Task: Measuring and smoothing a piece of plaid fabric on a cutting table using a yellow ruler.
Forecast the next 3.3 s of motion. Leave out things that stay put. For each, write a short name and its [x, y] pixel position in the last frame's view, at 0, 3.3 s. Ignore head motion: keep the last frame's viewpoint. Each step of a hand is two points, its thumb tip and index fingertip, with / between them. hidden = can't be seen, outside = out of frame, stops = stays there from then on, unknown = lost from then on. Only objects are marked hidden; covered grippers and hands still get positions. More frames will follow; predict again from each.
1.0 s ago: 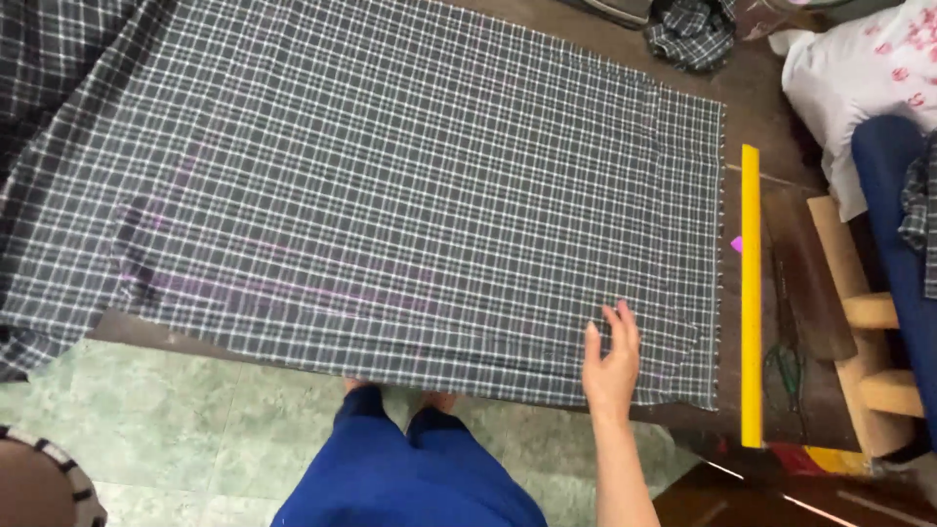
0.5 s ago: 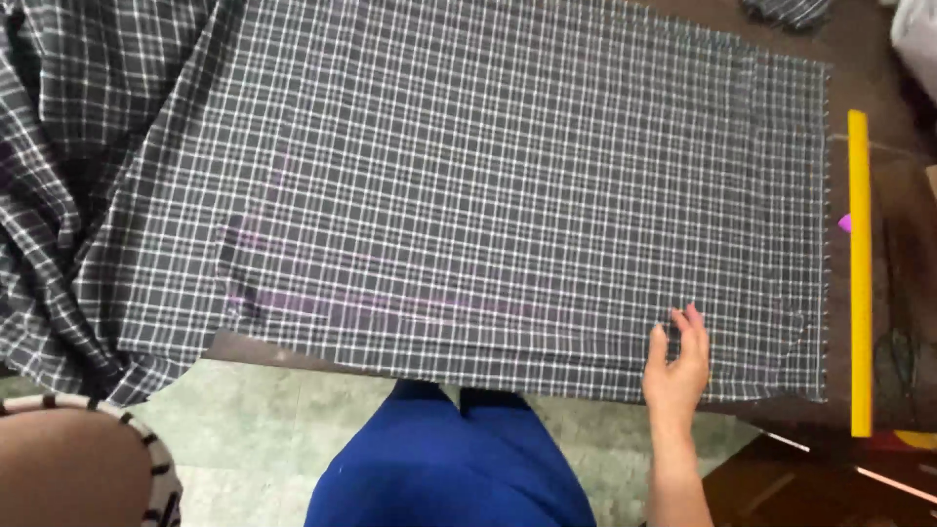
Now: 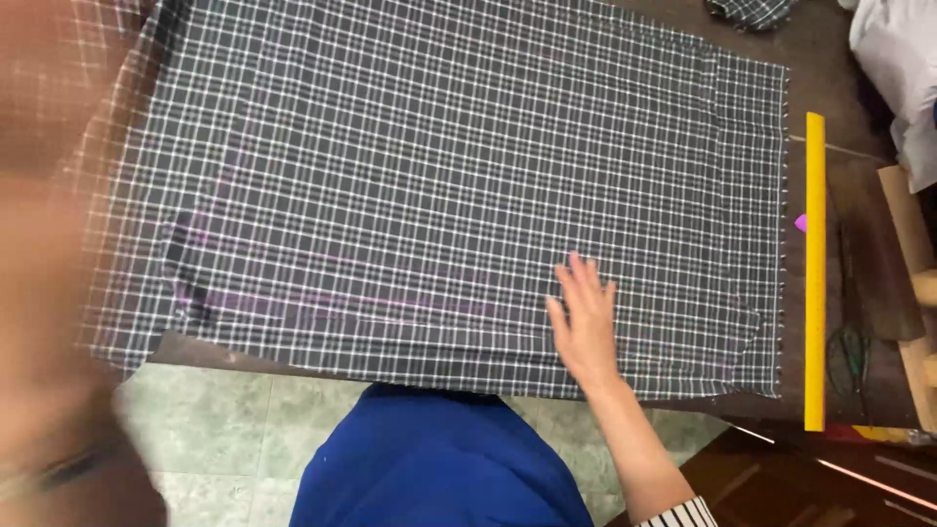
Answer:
right hand: [550, 299]/[554, 268] [759, 315]/[755, 323]

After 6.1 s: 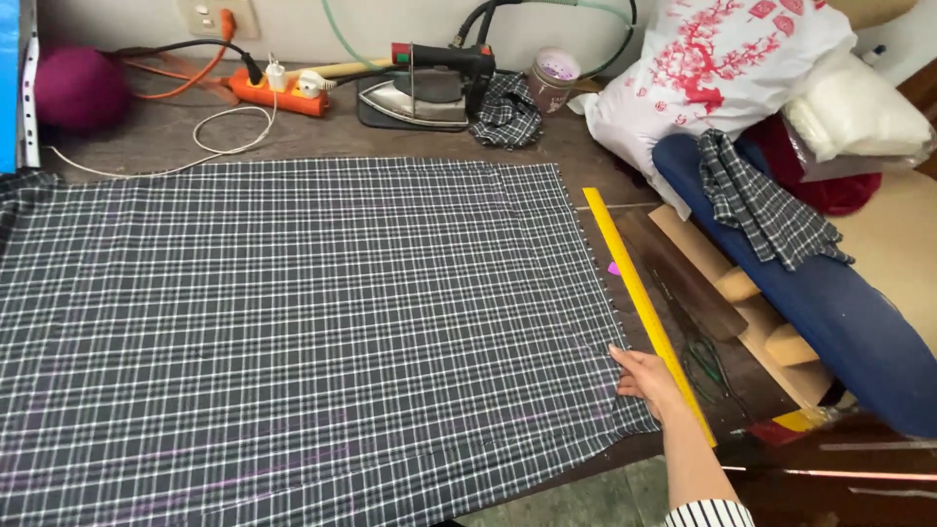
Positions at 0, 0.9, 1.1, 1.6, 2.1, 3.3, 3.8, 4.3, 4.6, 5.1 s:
dark plaid fabric piece: [329, 322] [323, 329] [325, 332] [324, 331] [320, 330] [268, 336] [289, 334] [229, 315] [181, 320] [181, 326]
right hand: [610, 347]/[615, 355] [609, 348]/[612, 355] [609, 350]/[612, 355] [609, 347]/[615, 350] [608, 348]/[618, 353] [280, 275]/[279, 284] [271, 178]/[284, 158] [251, 159]/[251, 159] [154, 143]/[158, 141] [120, 181]/[136, 182]

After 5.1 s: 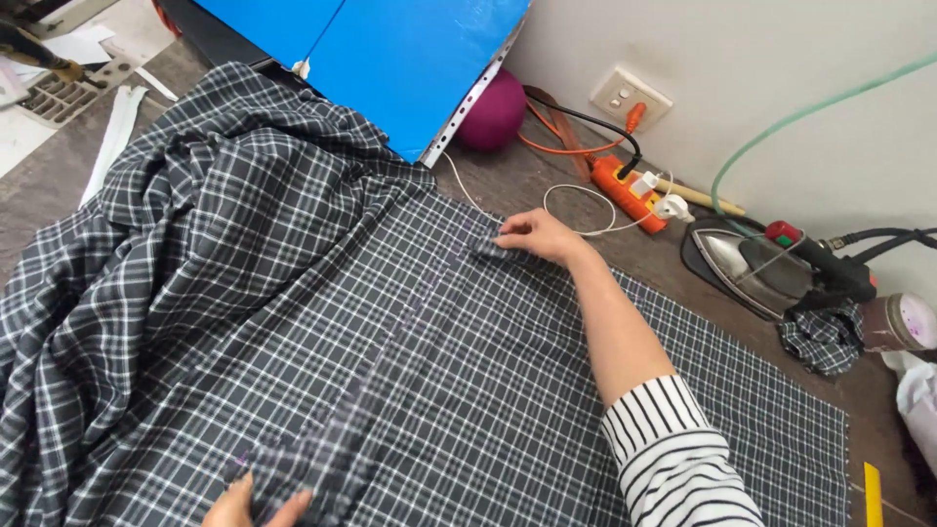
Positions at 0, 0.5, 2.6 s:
right hand: [494, 239]/[503, 244] [485, 218]/[482, 219] outside

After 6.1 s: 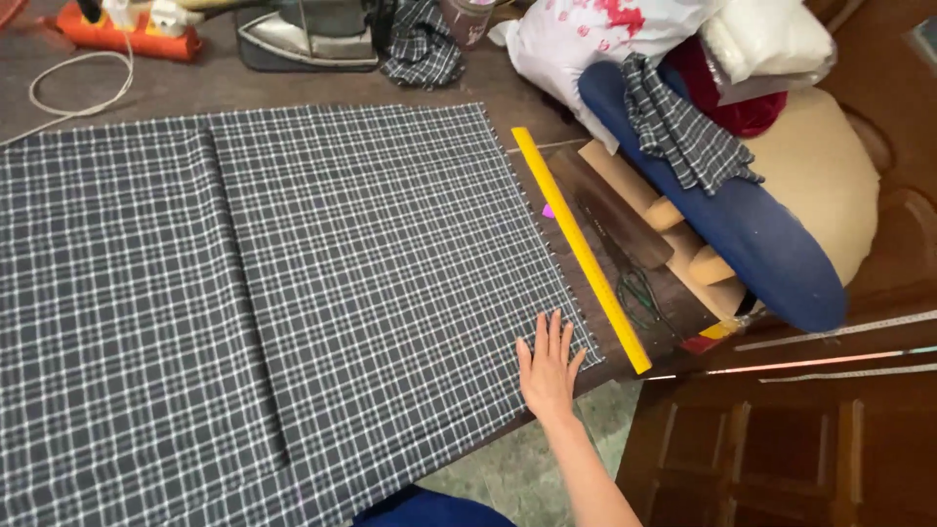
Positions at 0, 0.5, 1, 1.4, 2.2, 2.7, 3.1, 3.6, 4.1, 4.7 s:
dark plaid fabric piece: [205, 300] [181, 319] [160, 335] [161, 349] [223, 310] [236, 306] [230, 284] [250, 267] [232, 273] [200, 287]
right hand: [525, 341]/[542, 316] [551, 338]/[576, 320] [410, 309]/[393, 316] [269, 324]/[270, 352] [483, 270]/[484, 283] [343, 160]/[348, 164] [316, 164]/[323, 162] [391, 136]/[399, 128] [435, 131]/[437, 126] [481, 285]/[492, 277]

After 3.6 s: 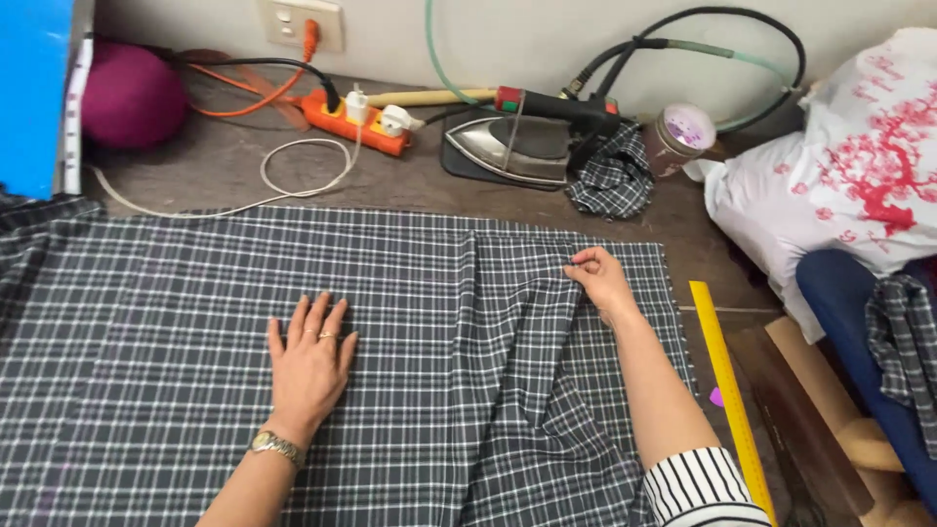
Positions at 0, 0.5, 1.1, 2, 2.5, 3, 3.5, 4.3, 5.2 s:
dark plaid fabric piece: [395, 381] [378, 383] [354, 414] [344, 447] [344, 417] [352, 391] [374, 395] [381, 400] [398, 360]
left hand: [354, 337]/[343, 302] [353, 335]/[341, 302] outside/[207, 484] outside/[241, 503] outside/[249, 481] [316, 442]/[293, 395] [320, 450]/[298, 400] [393, 467]/[393, 415] [389, 374]/[388, 318]
right hand: [566, 269]/[575, 261] [612, 271]/[613, 262] [634, 491]/[644, 475] outside outside [611, 362]/[624, 348] [602, 366]/[632, 373] [395, 494]/[410, 432] [501, 393]/[497, 346]

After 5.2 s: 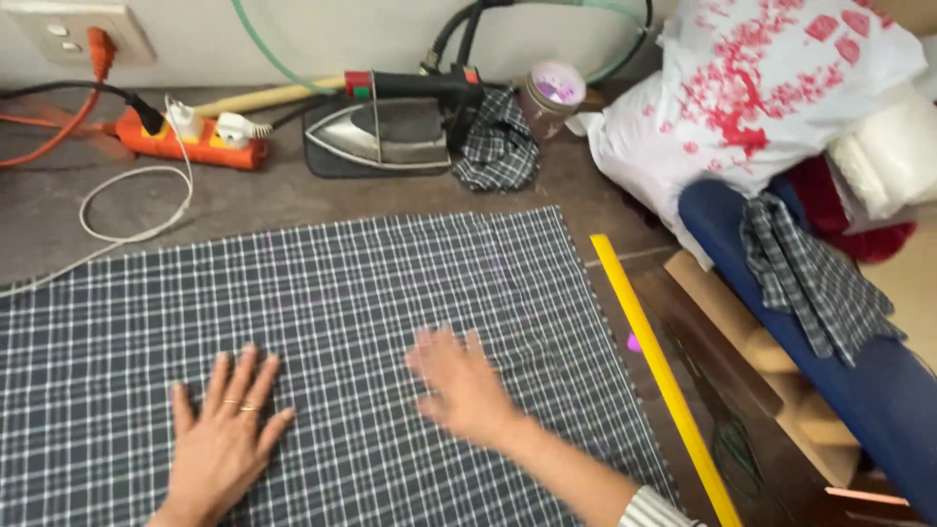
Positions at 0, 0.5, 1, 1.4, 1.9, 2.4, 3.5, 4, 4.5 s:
dark plaid fabric piece: [293, 403] [293, 379] [295, 388] [269, 389] [268, 412] [253, 416] [307, 394] [347, 389] [356, 425]
left hand: [289, 418]/[273, 358] [331, 396]/[334, 336] [249, 301]/[219, 261] [328, 375]/[327, 326] [156, 370]/[136, 359] [233, 335]/[224, 315] [220, 291]/[201, 253] unknown
right hand: [414, 405]/[401, 357] [374, 438]/[344, 387] [465, 233]/[475, 208] [383, 395]/[369, 346] [289, 383]/[280, 351] [337, 324]/[344, 302] [387, 348]/[385, 308] [479, 363]/[489, 325] [489, 441]/[500, 397]

